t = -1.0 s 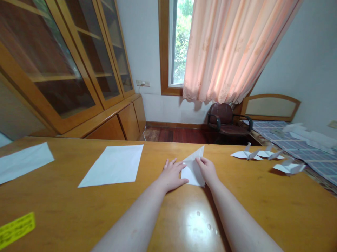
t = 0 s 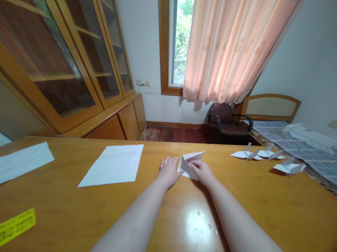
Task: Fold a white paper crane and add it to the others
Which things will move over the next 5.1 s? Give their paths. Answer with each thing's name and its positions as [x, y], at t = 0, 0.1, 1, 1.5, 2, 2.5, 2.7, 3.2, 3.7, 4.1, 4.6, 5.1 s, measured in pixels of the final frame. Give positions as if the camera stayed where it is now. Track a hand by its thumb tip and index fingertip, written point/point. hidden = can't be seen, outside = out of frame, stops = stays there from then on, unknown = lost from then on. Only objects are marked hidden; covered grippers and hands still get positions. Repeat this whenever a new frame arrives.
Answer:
left hand: [183, 172]/[179, 158] [182, 172]/[178, 157] [184, 168]/[185, 161] [183, 170]/[184, 162] [182, 172]/[185, 167] [182, 170]/[179, 158] [182, 170]/[181, 159] [180, 162]/[180, 156] [184, 167]/[184, 154] [183, 170]/[184, 158] [184, 173]/[186, 164] [184, 173]/[184, 163]
right hand: [189, 164]/[185, 164] [188, 166]/[185, 164] [189, 173]/[181, 164] [192, 165]/[191, 175] [187, 168]/[184, 159] [187, 170]/[190, 158] [186, 171]/[189, 159] [186, 170]/[186, 166] [186, 166]/[187, 169] [189, 162]/[189, 171] [194, 166]/[192, 154] [192, 167]/[188, 160]

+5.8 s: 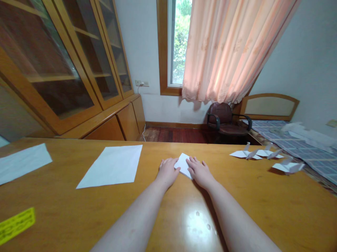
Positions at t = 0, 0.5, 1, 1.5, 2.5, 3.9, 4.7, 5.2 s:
left hand: [179, 168]/[179, 160] [177, 165]/[181, 160] [179, 165]/[179, 162] [178, 166]/[180, 161] [179, 170]/[179, 158] [175, 167]/[179, 164] [187, 177]/[190, 167] [186, 179]/[189, 166]
right hand: [189, 169]/[186, 160] [188, 169]/[185, 161] [183, 171]/[184, 162] [186, 170]/[184, 162] [184, 173]/[185, 162] [186, 172]/[184, 167] [187, 168]/[186, 163] [187, 167]/[187, 163]

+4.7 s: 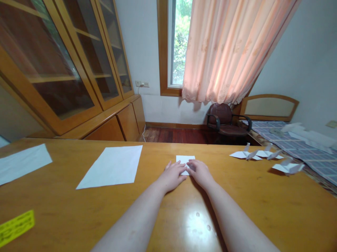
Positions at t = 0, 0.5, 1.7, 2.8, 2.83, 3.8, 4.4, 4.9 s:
left hand: [187, 178]/[190, 168] [187, 180]/[189, 167] [185, 175]/[183, 163] [182, 171]/[183, 170] [181, 171]/[183, 170] [174, 167]/[178, 164] [184, 172]/[182, 166] [180, 168]/[181, 169]

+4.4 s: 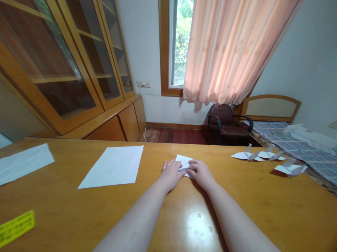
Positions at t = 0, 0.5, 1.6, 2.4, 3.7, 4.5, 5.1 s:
partly folded white origami paper: [185, 165] [185, 167] [185, 168] [186, 164] [192, 161] [184, 173] [183, 172]
left hand: [185, 173]/[183, 167] [181, 169]/[182, 169] [180, 170]/[183, 167] [191, 183]/[190, 167] [187, 177]/[187, 166] [180, 170]/[179, 160] [181, 172]/[179, 161]
right hand: [187, 170]/[185, 169] [187, 169]/[185, 168] [190, 168]/[189, 163] [187, 169]/[182, 164] [191, 167]/[193, 158] [187, 173]/[181, 169] [187, 173]/[189, 166]

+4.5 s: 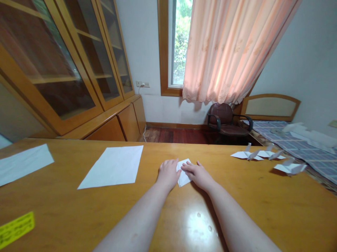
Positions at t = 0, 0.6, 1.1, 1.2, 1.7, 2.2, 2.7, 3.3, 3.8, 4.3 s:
partly folded white origami paper: [183, 172] [183, 172] [183, 172] [184, 173] [185, 172] [189, 164] [186, 165] [184, 170] [183, 171] [185, 164]
left hand: [180, 170]/[178, 160] [180, 171]/[178, 161] [179, 169]/[178, 154] [181, 170]/[178, 155] [185, 167]/[185, 159] [186, 171]/[191, 169] [181, 163]/[178, 152] [177, 167]/[179, 162] [177, 169]/[175, 164] [174, 167]/[181, 164]
right hand: [186, 173]/[180, 168] [187, 173]/[189, 166] [187, 172]/[188, 168] [187, 172]/[188, 168] [188, 166]/[187, 170] [188, 164]/[186, 162] [188, 166]/[186, 161] [188, 171]/[190, 162] [187, 172]/[182, 168] [187, 168]/[185, 167]

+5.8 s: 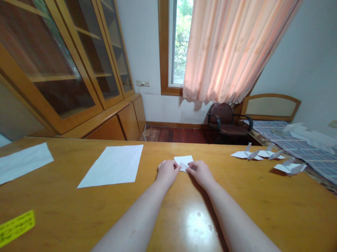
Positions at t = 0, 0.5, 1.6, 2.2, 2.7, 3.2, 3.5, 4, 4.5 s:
left hand: [180, 167]/[178, 169] [177, 168]/[177, 164] [177, 168]/[179, 161] [179, 168]/[179, 169] stops
right hand: [187, 169]/[188, 171] [188, 170]/[190, 171] [198, 173]/[189, 168] [188, 168]/[189, 170] [189, 170]/[191, 171] [189, 169]/[191, 171] [188, 170]/[191, 171] [185, 171]/[190, 170] [186, 173]/[189, 169]

